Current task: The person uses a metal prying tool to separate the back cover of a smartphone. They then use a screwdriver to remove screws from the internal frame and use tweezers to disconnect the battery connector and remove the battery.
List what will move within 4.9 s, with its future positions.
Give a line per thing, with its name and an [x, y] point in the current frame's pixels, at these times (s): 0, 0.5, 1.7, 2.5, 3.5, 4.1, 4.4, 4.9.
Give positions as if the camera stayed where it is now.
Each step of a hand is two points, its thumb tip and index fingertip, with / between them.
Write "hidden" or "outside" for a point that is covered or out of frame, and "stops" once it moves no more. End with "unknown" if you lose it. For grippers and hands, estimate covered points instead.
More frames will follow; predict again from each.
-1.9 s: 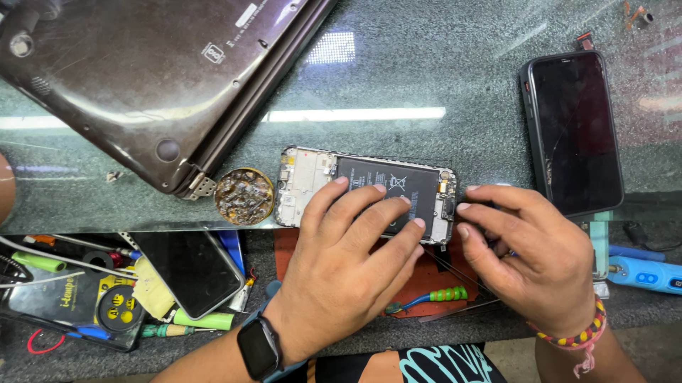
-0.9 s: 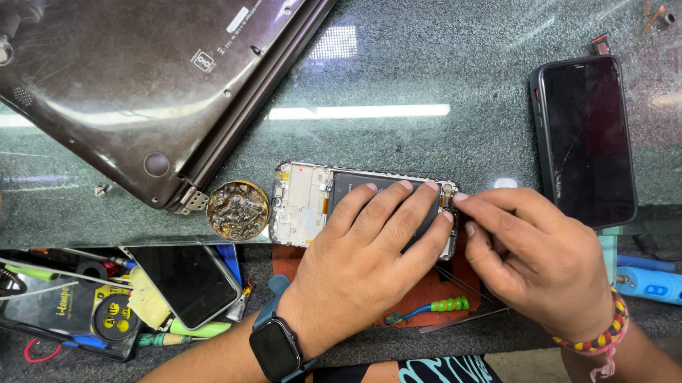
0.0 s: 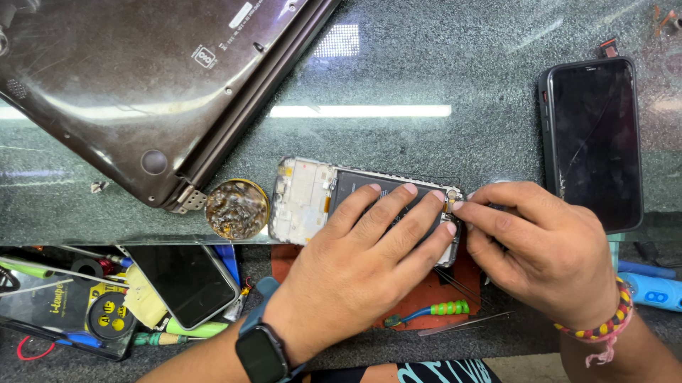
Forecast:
opened smartphone with exposed battery: [365, 212] [371, 190] [430, 149] [430, 147] [424, 149] [426, 150] stops
left hand: [418, 266]/[442, 227] [422, 275]/[436, 238] stops
right hand: [468, 229]/[464, 207] [458, 249]/[464, 226] [458, 252]/[461, 232] [458, 249]/[462, 225] [454, 250]/[457, 232] stops

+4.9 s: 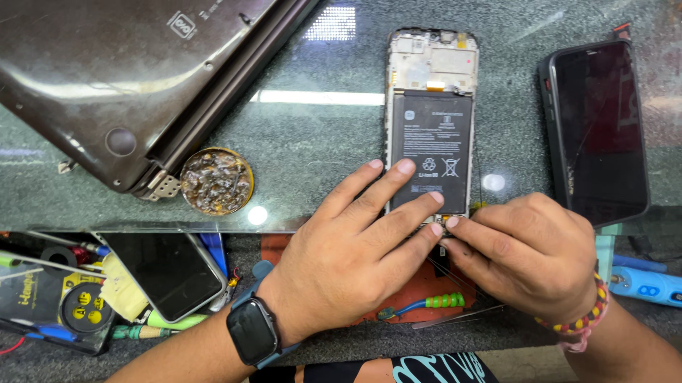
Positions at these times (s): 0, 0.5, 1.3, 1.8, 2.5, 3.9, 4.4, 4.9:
small black and silver speaker module: hidden hidden hidden hidden hidden hidden [465, 289] [452, 281]
left hand: [415, 257]/[430, 226] [421, 251]/[420, 234] [417, 259]/[418, 239] [417, 256]/[417, 239] [413, 256]/[426, 229] [403, 242]/[419, 228] [429, 302]/[438, 286] [422, 312]/[433, 295]
right hand: [447, 237]/[455, 220] [453, 237]/[453, 219] [449, 238]/[452, 222] [448, 236]/[453, 220] [446, 239]/[452, 221] [434, 280]/[433, 264] [483, 288]/[481, 272] [465, 300]/[465, 275]

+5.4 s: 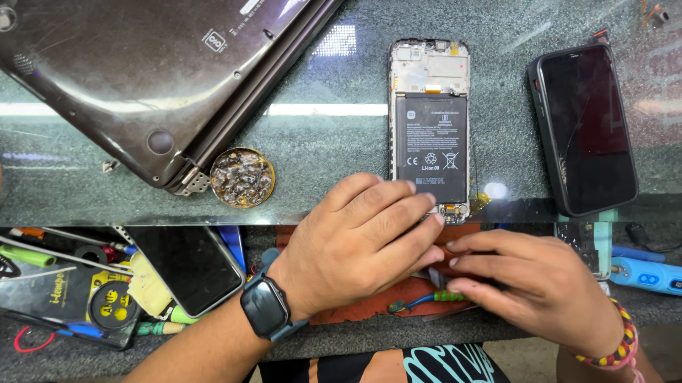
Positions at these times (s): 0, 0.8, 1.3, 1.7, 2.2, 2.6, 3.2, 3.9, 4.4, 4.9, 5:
small black and silver speaker module: [436, 277] [419, 298] stops
black phone stacked on a power bank: [584, 130] [584, 130] [584, 130] [584, 130] [584, 130] [584, 130] [584, 130] [601, 95] [606, 90] [605, 86] [604, 83]
left hand: [436, 255]/[436, 224] [417, 235]/[433, 206] [421, 234]/[433, 209] [415, 238]/[436, 210] [419, 234]/[441, 208] [420, 238]/[451, 205] [418, 239]/[448, 206] [420, 234]/[443, 202] unknown
right hand: [462, 284]/[464, 261] [491, 198]/[503, 156] [482, 185]/[497, 136] [481, 188]/[491, 157] [484, 204]/[487, 184] [489, 195]/[485, 168] [488, 162]/[477, 130] [499, 136]/[475, 110] [505, 135]/[475, 112] stops

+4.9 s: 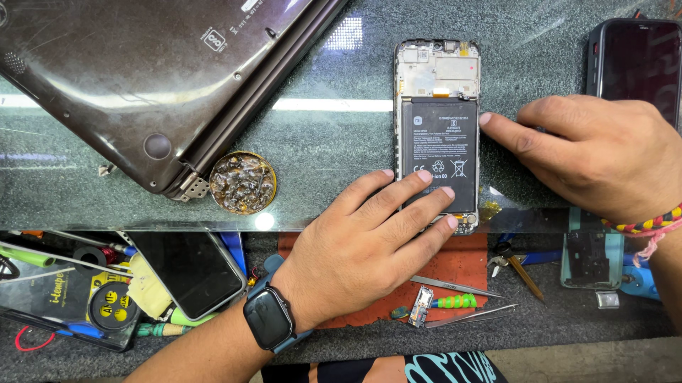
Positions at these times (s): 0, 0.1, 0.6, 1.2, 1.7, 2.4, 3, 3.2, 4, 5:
black phone stacked on a power bank: [636, 96] [636, 93] [623, 114] stops
right hand: [514, 143]/[483, 120] [513, 145]/[483, 122] [532, 167]/[487, 142] [527, 192]/[487, 168] [530, 215]/[487, 197] [489, 247]/[485, 225] [493, 246]/[486, 223] [487, 241]/[487, 221] [486, 241]/[479, 225] [471, 251]/[473, 236]

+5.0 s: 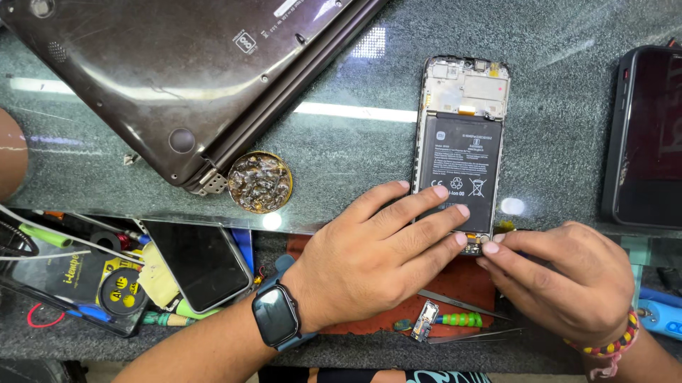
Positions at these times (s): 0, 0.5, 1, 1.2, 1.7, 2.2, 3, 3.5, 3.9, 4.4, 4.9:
metal tweezers: [460, 304] [460, 304] [460, 304] [460, 304] [460, 304] [460, 304] [460, 304] [460, 304] [460, 301] [627, 297] [588, 314]
right hand: [487, 263]/[491, 248] [494, 263]/[493, 250] [491, 256]/[502, 243] [490, 255]/[509, 241] [492, 256]/[502, 236] [492, 260]/[504, 247] [496, 259]/[505, 242] [520, 251]/[537, 236] [478, 316]/[470, 296] [571, 295]/[587, 276] [539, 269]/[566, 271]

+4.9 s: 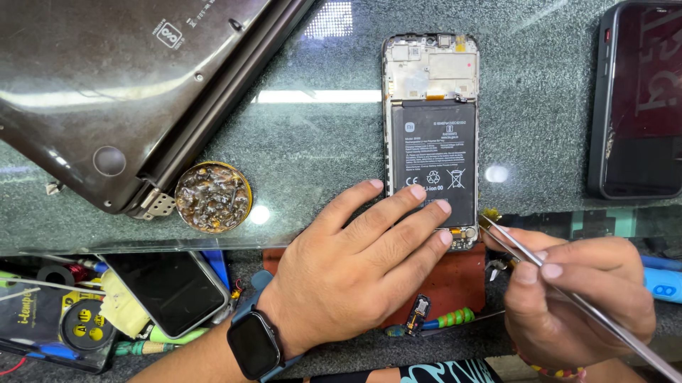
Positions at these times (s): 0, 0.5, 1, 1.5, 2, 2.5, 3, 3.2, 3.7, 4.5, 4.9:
metal tweezers: [575, 300] [526, 304] [543, 300] [569, 268] [527, 256] [523, 259] [519, 259] [517, 263] [514, 278] [490, 330] hidden
right hand: [522, 255]/[551, 256] [476, 264]/[497, 261] [497, 252]/[526, 255] [554, 247]/[570, 224] [514, 241]/[490, 209] [514, 234]/[493, 215] [517, 242]/[490, 221] [516, 244]/[492, 225] [512, 251]/[491, 234] [472, 293]/[457, 280] [489, 247]/[470, 212]

